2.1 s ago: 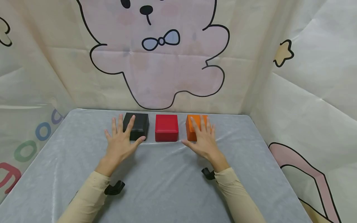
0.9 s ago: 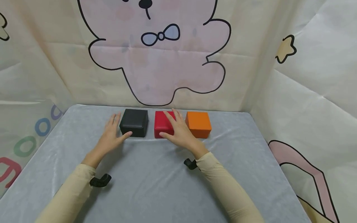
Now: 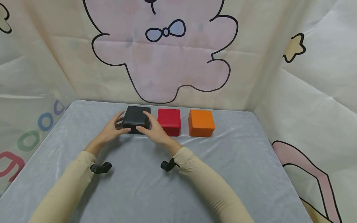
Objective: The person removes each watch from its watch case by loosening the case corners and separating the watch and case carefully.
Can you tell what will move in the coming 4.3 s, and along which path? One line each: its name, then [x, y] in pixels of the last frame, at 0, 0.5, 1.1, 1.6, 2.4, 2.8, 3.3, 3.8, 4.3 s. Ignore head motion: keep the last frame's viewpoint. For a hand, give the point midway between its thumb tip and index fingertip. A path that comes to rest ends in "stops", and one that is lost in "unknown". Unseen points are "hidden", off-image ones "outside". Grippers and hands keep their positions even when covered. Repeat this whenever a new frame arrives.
left hand: [129, 120] [129, 115] [134, 116] [134, 115] [134, 114] [135, 114] [135, 111] [136, 108] [136, 107]
right hand: [142, 119] [144, 123] [148, 127] stops

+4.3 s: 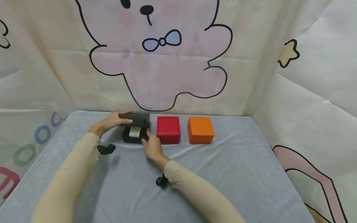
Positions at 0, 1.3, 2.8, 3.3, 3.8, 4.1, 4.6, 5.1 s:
left hand: [134, 115] [134, 110] [123, 115] [126, 121] [128, 126] [132, 127] [134, 129] [134, 129]

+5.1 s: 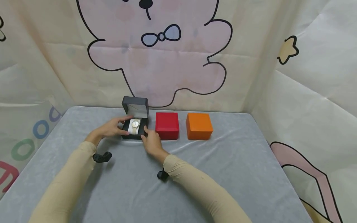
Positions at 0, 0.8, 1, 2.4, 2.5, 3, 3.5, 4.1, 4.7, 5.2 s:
cream-strap wristwatch: [136, 125] [135, 125] [135, 125] [134, 127] [134, 128] [134, 128] [135, 125] [130, 120] stops
white watch cushion: [133, 127] [134, 127] [133, 127] [133, 126] [133, 126] [133, 126] [133, 124] [128, 121] [125, 121] [125, 121]
left hand: [133, 125] [134, 124] [134, 124] [134, 125] [135, 125] [135, 125] [134, 120] [128, 114] [125, 115] [125, 116]

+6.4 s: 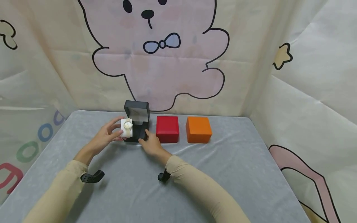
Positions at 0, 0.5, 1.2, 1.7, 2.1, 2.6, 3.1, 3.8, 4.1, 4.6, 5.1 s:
cream-strap wristwatch: [128, 126] [130, 132] [130, 134] [132, 137] [133, 138] [136, 140] [140, 142] [144, 144] stops
white watch cushion: [126, 128] [128, 134] [128, 136] [131, 140] [132, 140] [135, 142] [138, 144] [142, 147] stops
left hand: [125, 123] [127, 129] [127, 132] [130, 135] [131, 136] [134, 137] [137, 139] [142, 142] [142, 143] stops
right hand: [144, 134] [144, 135] [144, 136] [146, 137] [146, 138] [145, 140] [146, 140] [144, 145] [144, 147] stops

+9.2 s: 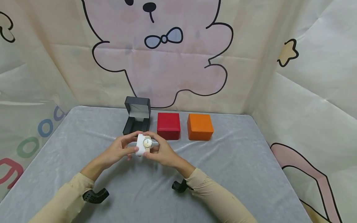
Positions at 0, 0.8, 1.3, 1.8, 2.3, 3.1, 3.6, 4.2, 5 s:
white watch cushion: [143, 145] [142, 145] [142, 144] [141, 144] [140, 144] [140, 142] [139, 141] [138, 140] [137, 139]
left hand: [143, 141] [141, 141] [141, 140] [140, 140] [140, 140] [139, 138] [137, 136] stops
right hand: [144, 145] [144, 145] [145, 144] [146, 142] [147, 142] [147, 140] [150, 139] [153, 139] [154, 137]

